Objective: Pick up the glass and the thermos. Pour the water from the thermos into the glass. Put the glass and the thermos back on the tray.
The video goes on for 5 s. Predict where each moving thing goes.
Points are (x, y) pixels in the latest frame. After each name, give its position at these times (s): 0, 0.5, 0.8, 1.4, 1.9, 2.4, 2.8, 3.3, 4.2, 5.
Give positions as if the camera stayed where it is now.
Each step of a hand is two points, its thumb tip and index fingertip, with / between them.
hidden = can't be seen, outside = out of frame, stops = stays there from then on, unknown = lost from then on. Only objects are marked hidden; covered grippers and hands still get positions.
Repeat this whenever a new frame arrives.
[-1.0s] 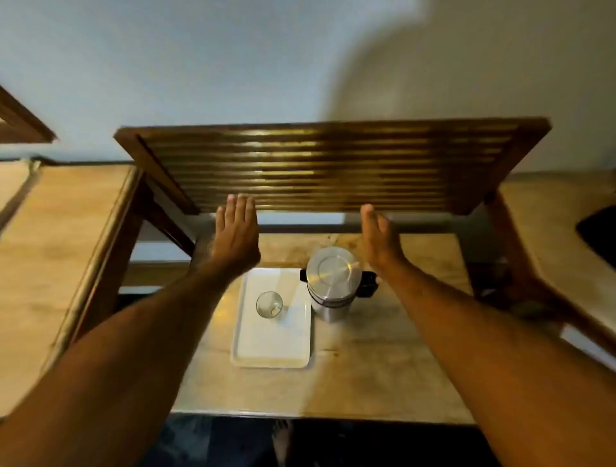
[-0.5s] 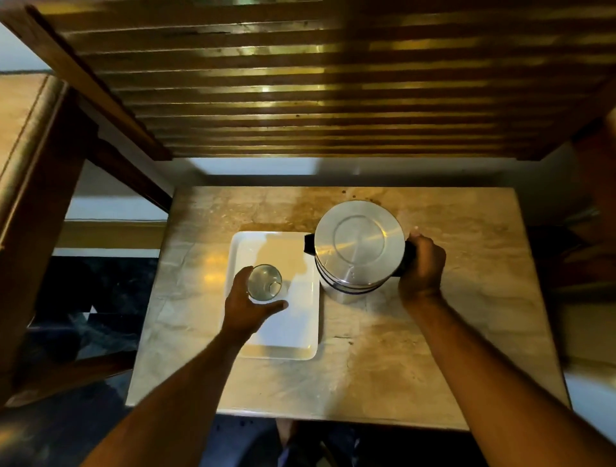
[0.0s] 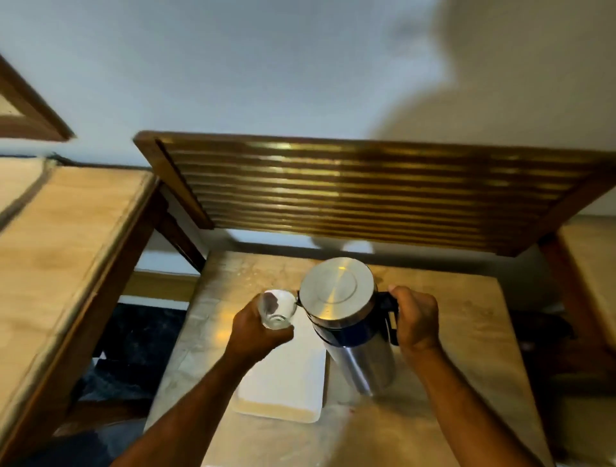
clear drinking glass: (277, 309) (142, 135) hidden hidden hidden hidden hidden hidden (288, 325) (299, 329)
steel thermos with blue band: (348, 325) hidden hidden hidden hidden hidden hidden hidden (372, 310) (363, 318)
left hand: (293, 333)/(278, 307) (304, 242)/(263, 172) unknown

